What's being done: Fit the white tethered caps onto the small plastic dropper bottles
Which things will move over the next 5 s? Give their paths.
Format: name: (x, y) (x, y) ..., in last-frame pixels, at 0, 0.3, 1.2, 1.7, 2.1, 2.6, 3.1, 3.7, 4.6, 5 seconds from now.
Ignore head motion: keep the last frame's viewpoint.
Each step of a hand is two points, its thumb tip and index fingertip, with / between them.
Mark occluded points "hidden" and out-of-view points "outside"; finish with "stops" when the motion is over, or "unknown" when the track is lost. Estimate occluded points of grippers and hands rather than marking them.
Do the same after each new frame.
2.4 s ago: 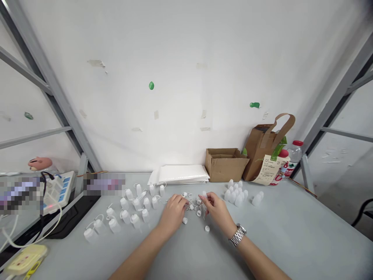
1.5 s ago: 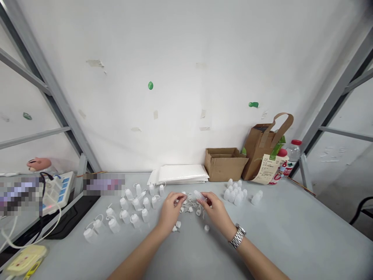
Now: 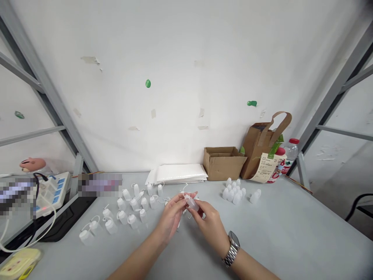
right hand: (191, 207)/(190, 204) (192, 208)/(190, 203) (187, 208)/(191, 222) (190, 207)/(193, 222) (188, 208)/(188, 218) (190, 211)/(186, 203) (187, 211)/(185, 215) (187, 211)/(188, 216) (185, 212)/(188, 220) (185, 213)/(188, 219)

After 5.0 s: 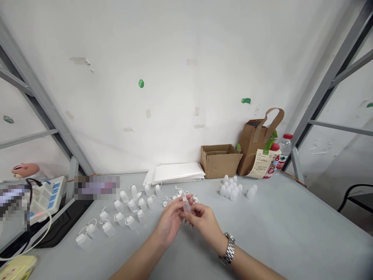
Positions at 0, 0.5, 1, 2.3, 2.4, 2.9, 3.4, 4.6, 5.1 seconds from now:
small translucent dropper bottle: (186, 206) (187, 203) (201, 190) (196, 195) (195, 195) (195, 196) (189, 206) (191, 201) (191, 202)
white tethered cap: (184, 198) (185, 196) (200, 182) (194, 188) (194, 187) (192, 189) (184, 198) stops
left hand: (185, 201)/(191, 196) (191, 205)/(192, 193) (185, 201)/(184, 200) (174, 210)/(181, 211) (176, 210)/(180, 211) (179, 200)/(180, 199) (182, 196)/(184, 193) stops
right hand: (182, 212)/(185, 218) (185, 211)/(186, 214) (196, 194)/(197, 197) (192, 198)/(192, 201) (192, 199)/(192, 201) (191, 200)/(191, 202) (189, 210)/(190, 214) (193, 205)/(191, 199) (193, 205)/(192, 203)

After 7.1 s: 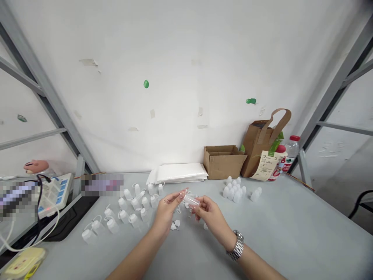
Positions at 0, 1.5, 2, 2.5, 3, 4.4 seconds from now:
small translucent dropper bottle: (192, 201) (200, 192) (190, 204) (192, 206) (189, 205) (192, 202)
white tethered cap: (185, 197) (169, 187) (184, 197) stops
left hand: (184, 194)/(186, 193) (170, 185)/(170, 186) (184, 193)/(187, 195) (188, 197)/(189, 196) (184, 194)/(189, 195) (185, 195)/(187, 194)
right hand: (192, 202)/(194, 204) (199, 197)/(197, 203) (189, 210)/(192, 218) (194, 210)/(195, 216) (191, 205)/(189, 220) (199, 193)/(193, 215)

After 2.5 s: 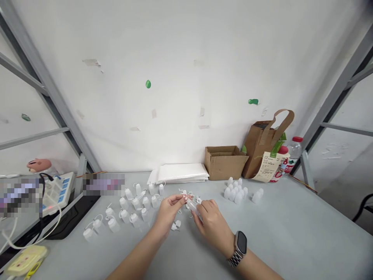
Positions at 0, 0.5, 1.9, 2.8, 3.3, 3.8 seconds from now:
small translucent dropper bottle: (193, 207) (190, 206) (193, 203) (192, 205) (190, 205) (194, 196)
white tethered cap: (188, 200) (186, 198) (187, 198) (187, 200) (186, 199) (191, 190)
right hand: (195, 211)/(196, 216) (192, 206)/(190, 221) (200, 194)/(194, 216) (191, 207)/(193, 210) (192, 205)/(192, 214) (197, 199)/(197, 206)

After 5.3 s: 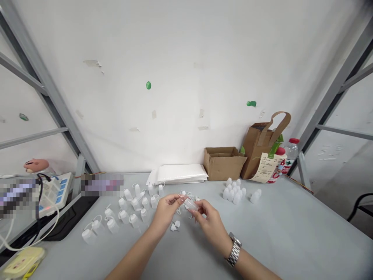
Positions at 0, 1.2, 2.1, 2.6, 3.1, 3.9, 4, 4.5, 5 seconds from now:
small translucent dropper bottle: (191, 205) (191, 205) (192, 204) (191, 205) (191, 206) (176, 187) (172, 189) (169, 192) (169, 192)
white tethered cap: (185, 200) (184, 198) (185, 199) (185, 199) (185, 199) (177, 183) (172, 185) (169, 187) (169, 187)
left hand: (187, 197)/(188, 198) (177, 191)/(182, 190) (179, 192)/(185, 193) (183, 193)/(189, 195) (183, 193)/(187, 195) (199, 239)/(213, 226) (198, 238)/(212, 224) (184, 210)/(190, 198) (185, 209)/(187, 205)
right hand: (191, 208)/(192, 210) (193, 211)/(193, 209) (193, 211)/(193, 209) (194, 211)/(194, 213) (193, 210)/(193, 212) (175, 190)/(178, 191) (171, 192)/(173, 193) (189, 192)/(190, 189) (226, 189)/(227, 188)

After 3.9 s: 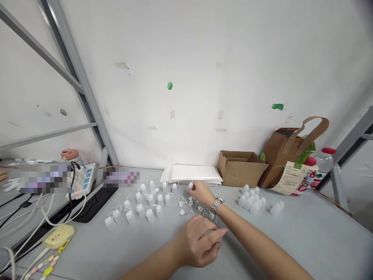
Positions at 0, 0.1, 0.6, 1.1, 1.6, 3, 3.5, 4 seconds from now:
small translucent dropper bottle: (190, 187) (185, 189) (183, 191) stops
white tethered cap: (191, 184) (186, 185) (184, 187) stops
small translucent dropper bottle: hidden hidden hidden (243, 203) (223, 202) (218, 200) (206, 206) (207, 207)
white tethered cap: hidden hidden hidden hidden (194, 206) (196, 202) (199, 199) (203, 200)
left hand: (214, 245)/(230, 234) (214, 243)/(229, 232) (200, 212)/(206, 201) (198, 211)/(200, 207) (194, 209)/(196, 207) (199, 203)/(196, 205) (201, 199)/(198, 200) (203, 201)/(208, 198)
right hand: (189, 190)/(191, 192) (184, 192)/(186, 193) (204, 194)/(203, 191) (243, 196)/(243, 195) (224, 196)/(224, 198) (216, 201)/(216, 199) (207, 211)/(206, 210) (205, 209)/(205, 212)

